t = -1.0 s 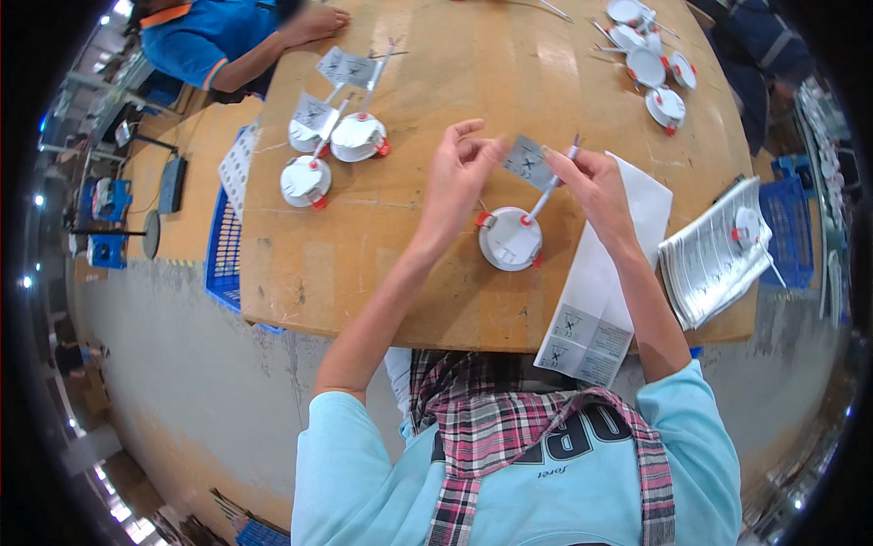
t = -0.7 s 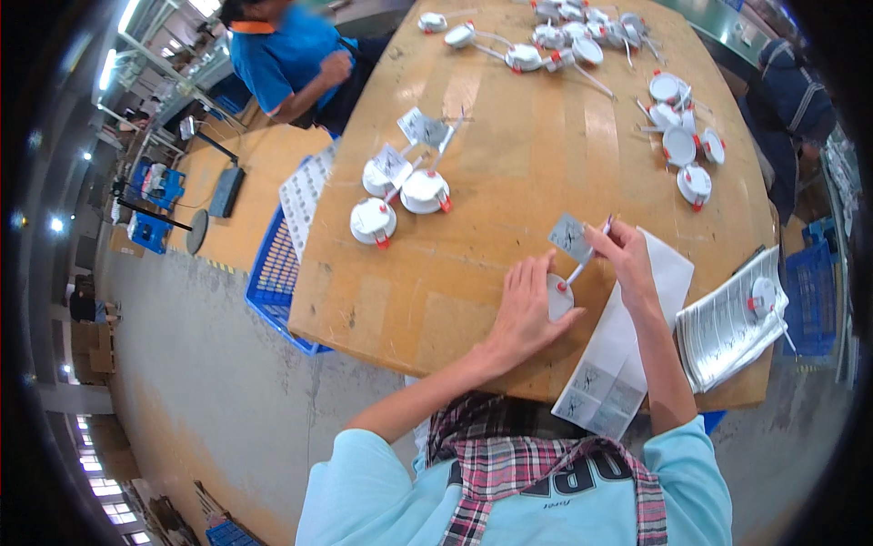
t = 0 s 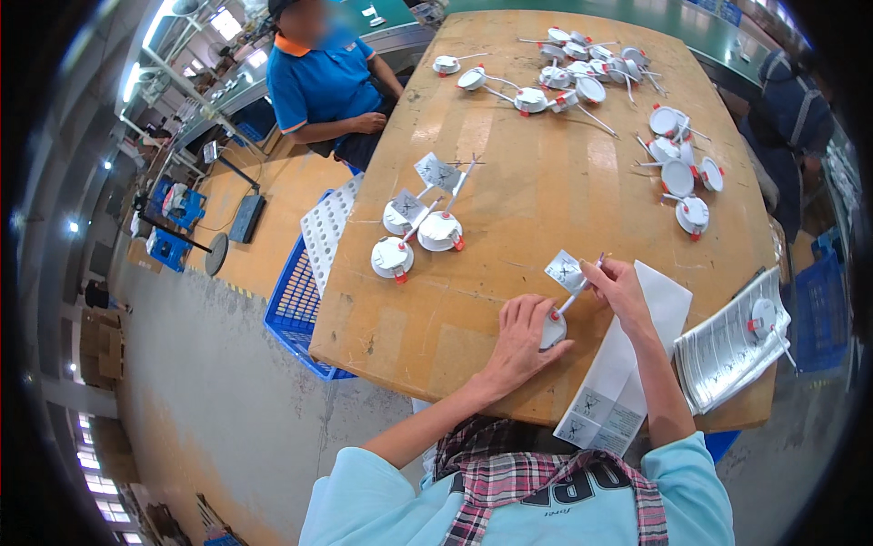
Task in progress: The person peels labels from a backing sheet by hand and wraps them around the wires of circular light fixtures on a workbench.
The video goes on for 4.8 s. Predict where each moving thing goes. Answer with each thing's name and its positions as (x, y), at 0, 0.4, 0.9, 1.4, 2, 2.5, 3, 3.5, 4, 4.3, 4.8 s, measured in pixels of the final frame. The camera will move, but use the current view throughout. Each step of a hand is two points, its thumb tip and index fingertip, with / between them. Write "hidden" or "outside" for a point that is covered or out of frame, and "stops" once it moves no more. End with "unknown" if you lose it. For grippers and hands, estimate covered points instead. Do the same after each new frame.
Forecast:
round white light fixture with red clips and wire: (547, 326) (545, 320) (512, 301) (435, 269) stops
round white light fixture with red clips and wire: (693, 214) (693, 214) (693, 214) (693, 214) (681, 217) (573, 260) (546, 268) (548, 295) (548, 301) (548, 297) (545, 293)
left hand: (563, 343)/(553, 300) (558, 334)/(551, 299) (524, 312)/(511, 280) (498, 266)/(480, 233) (653, 193)/(650, 190) (545, 182)/(577, 182) (558, 271)/(537, 237) (563, 312)/(552, 274) (559, 318)/(555, 280) (554, 312)/(549, 274) (554, 308)/(544, 267)
right hand: (583, 264)/(587, 282) (588, 256)/(586, 274) (576, 252)/(567, 262) (565, 261)/(562, 263) (564, 285)/(564, 285) (586, 266)/(590, 255) (597, 243)/(586, 238) (571, 202)/(553, 221) (591, 217)/(574, 231) (581, 205)/(564, 216) (570, 199)/(552, 214)

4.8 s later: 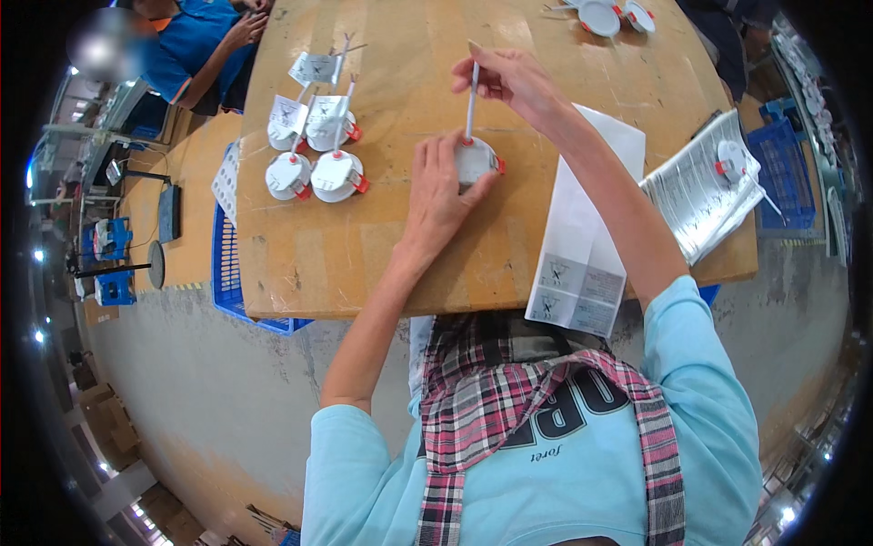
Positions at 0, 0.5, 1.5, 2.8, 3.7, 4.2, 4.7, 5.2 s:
white label backing sheet: (587, 224) (587, 224) (571, 164) (576, 156) (585, 168) (600, 190) (599, 199) (599, 199)
grey printed label: (581, 280) (581, 280) (581, 280) (582, 216) (581, 224) (737, 182) (548, 159) (541, 124)
left hand: (489, 177)/(463, 133) (490, 202)/(453, 156) (537, 200)/(542, 202) (552, 187)/(552, 211) (548, 190)/(531, 208) (563, 215)/(541, 220) (545, 161)/(538, 149) (487, 177)/(443, 132)
right hand: (473, 50)/(456, 73) (577, 134)/(565, 123) (559, 199)/(562, 190) (574, 211)/(586, 202) (582, 217)/(585, 206) (750, 148)/(741, 145) (564, 137)/(556, 121) (569, 130)/(569, 132)

